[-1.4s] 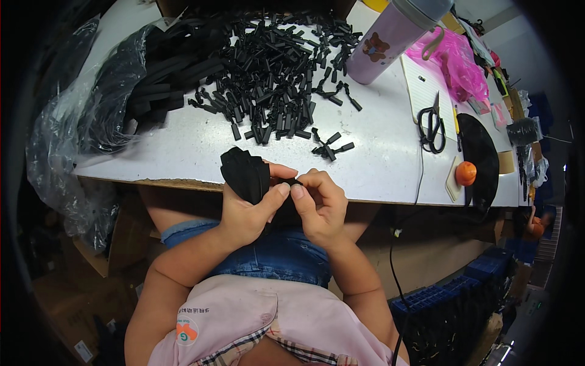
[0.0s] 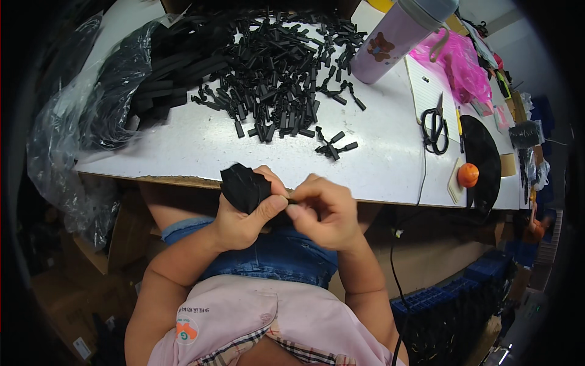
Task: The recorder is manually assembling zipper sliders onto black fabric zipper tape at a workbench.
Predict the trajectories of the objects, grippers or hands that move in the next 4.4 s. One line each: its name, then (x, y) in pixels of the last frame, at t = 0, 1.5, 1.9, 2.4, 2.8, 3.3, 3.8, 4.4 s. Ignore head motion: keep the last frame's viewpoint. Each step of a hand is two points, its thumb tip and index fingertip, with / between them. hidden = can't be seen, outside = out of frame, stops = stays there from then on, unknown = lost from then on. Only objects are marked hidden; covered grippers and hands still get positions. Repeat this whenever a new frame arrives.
bundle of black zipper tapes: (247, 188) (257, 180) (248, 188) (242, 215) (248, 173) (248, 177) (238, 182) (240, 180)
black zipper slider with pull: (324, 142) (324, 142) (324, 142) (324, 142) (327, 141) (286, 176) (285, 173) (287, 185)
left hand: (283, 200)/(281, 195) (281, 212)/(284, 204) (279, 201)/(277, 198) (278, 203)/(277, 195) (274, 181)/(278, 180) (281, 187)/(281, 182) (276, 185)/(277, 167) (279, 190)/(284, 179)
right hand: (288, 211)/(290, 199) (282, 204)/(291, 195) (289, 201)/(292, 196) (288, 189)/(288, 189) (321, 134)/(324, 130) (298, 187)/(294, 178) (286, 189)/(289, 182) (290, 192)/(290, 190)

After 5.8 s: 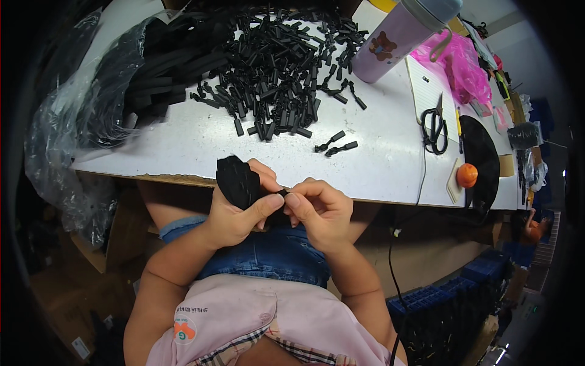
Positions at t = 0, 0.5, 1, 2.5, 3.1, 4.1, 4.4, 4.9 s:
bundle of black zipper tapes: (239, 183) (253, 174) (253, 178) (243, 169) (242, 175) (248, 162) (267, 169) (275, 179)
black zipper slider with pull: (332, 140) (333, 139) (294, 162) (289, 181) (291, 183) hidden hidden hidden
left hand: (278, 199)/(278, 187) (279, 184)/(283, 182) (287, 188)/(285, 181) (280, 186)/(286, 174) (280, 186)/(287, 176) (270, 173)/(279, 174) (280, 192)/(295, 169) (293, 202)/(291, 207)
right hand: (290, 200)/(287, 195) (313, 157)/(318, 145) (304, 187)/(299, 176) (293, 187)/(296, 186) (291, 189)/(291, 187) (278, 209)/(284, 196) (277, 206)/(274, 194) (298, 191)/(306, 178)

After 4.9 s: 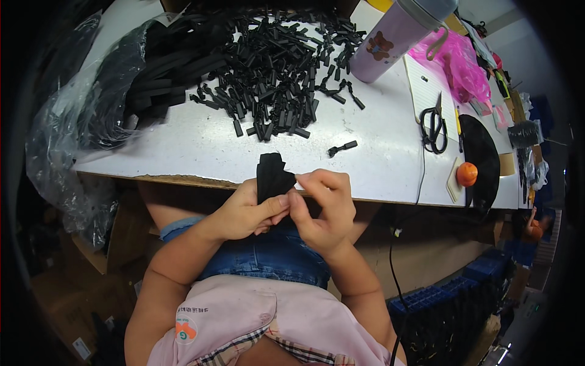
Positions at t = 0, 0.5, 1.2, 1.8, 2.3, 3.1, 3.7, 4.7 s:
bundle of black zipper tapes: (272, 179) (256, 176) (257, 172) (259, 183) (245, 177) (247, 176) (246, 197) (247, 164)
black zipper slider with pull: (344, 147) (344, 147) (342, 147) (296, 173) (291, 173) (291, 183) hidden hidden
left hand: (290, 201)/(289, 207) (288, 203)/(287, 195) (281, 180)/(290, 181) (289, 189)/(289, 182) (284, 181)/(284, 166) (281, 186)/(288, 175) (285, 197)/(294, 189) (270, 175)/(275, 184)
right hand: (296, 191)/(303, 178) (294, 199)/(301, 197) (326, 163)/(329, 153) (304, 189)/(306, 176) (294, 188)/(299, 178) (295, 188)/(295, 188) (295, 196)/(291, 196) (278, 202)/(283, 185)

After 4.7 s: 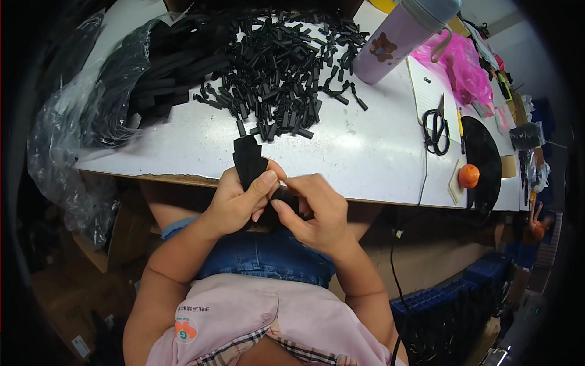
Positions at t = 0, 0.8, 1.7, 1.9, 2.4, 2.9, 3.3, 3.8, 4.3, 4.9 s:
bundle of black zipper tapes: (250, 164) (232, 206) (242, 172) (245, 172) (248, 169) (250, 167) (252, 169) (240, 174) (244, 174) (245, 179)
black zipper slider with pull: hidden hidden hidden hidden hidden (334, 147) (301, 157) (291, 170) (289, 185) hidden
left hand: (273, 175)/(278, 184) (265, 192)/(266, 184) (273, 181)/(275, 175) (275, 181)/(276, 176) (277, 177)/(280, 174) (282, 177)/(283, 174) (285, 180)/(287, 172) (282, 180)/(280, 162) (280, 192)/(287, 179) (282, 192)/(287, 182)
right hand: (280, 202)/(286, 186) (276, 185)/(272, 181) (312, 138)/(316, 131) (307, 135)/(314, 134) (315, 144)/(321, 140) (327, 138)/(330, 135) (302, 177)/(300, 171) (293, 182)/(297, 172) (297, 189)/(295, 187) (294, 192)/(291, 192)

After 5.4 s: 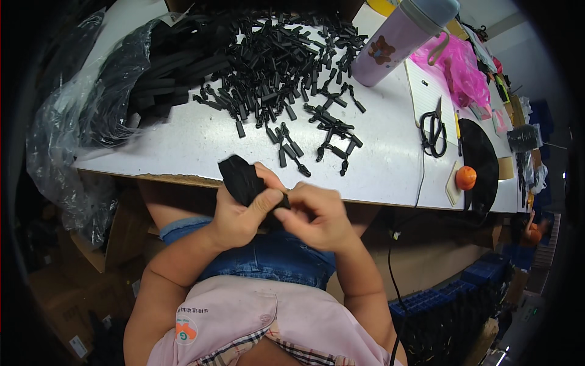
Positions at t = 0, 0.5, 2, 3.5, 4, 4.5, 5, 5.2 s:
bundle of black zipper tapes: (243, 181) (268, 178) (258, 176) (247, 169) (240, 175) (240, 173) (237, 183) (237, 185)
black zipper slider with pull: (335, 151) (335, 151) hidden (295, 167) (291, 174) (288, 180) hidden hidden
left hand: (277, 187)/(279, 186) (288, 211)/(295, 175) (285, 185)/(286, 186) (285, 178)/(286, 169) (281, 182)/(285, 168) (279, 184)/(287, 172) (278, 190)/(285, 180) (277, 190)/(280, 185)
right hand: (281, 215)/(288, 208) (275, 205)/(279, 194) (319, 148)/(318, 141) (300, 176)/(303, 158) (295, 184)/(299, 178) (292, 184)/(293, 183) (289, 195)/(289, 190) (288, 199)/(294, 188)

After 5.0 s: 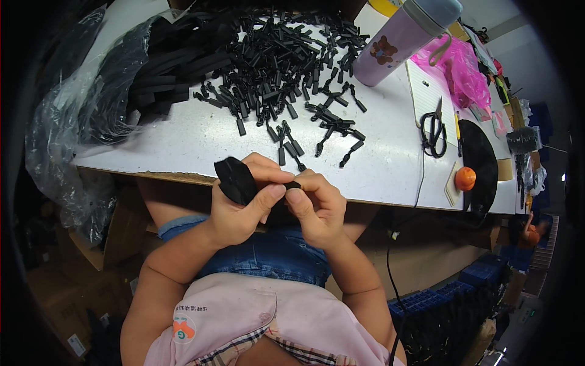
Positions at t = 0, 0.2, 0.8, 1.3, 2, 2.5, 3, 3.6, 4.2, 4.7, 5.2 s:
bundle of black zipper tapes: (237, 181) (236, 183) (266, 178) (247, 226) (259, 178) (256, 177) (252, 175) (247, 178) (247, 182) (245, 177) (268, 185)
black zipper slider with pull: (324, 140) (324, 140) (324, 140) (324, 140) (296, 170) (297, 173) (293, 170) (292, 185) hidden hidden hidden
left hand: (278, 188)/(285, 179) (276, 189)/(279, 183) (282, 204)/(288, 170) (283, 208)/(284, 201) (285, 186)/(288, 183) (286, 185)/(288, 179) (284, 176)/(288, 162) (284, 188)/(290, 177) (283, 191)/(290, 177) (275, 183)/(275, 182) (280, 203)/(284, 188)
right hand: (289, 194)/(288, 189) (288, 197)/(293, 187) (269, 206)/(273, 195) (293, 201)/(284, 201) (308, 186)/(310, 175) (296, 191)/(294, 177) (294, 183)/(297, 175) (297, 187)/(298, 186) (295, 191)/(291, 190) (277, 211)/(280, 200) (276, 201)/(287, 194)

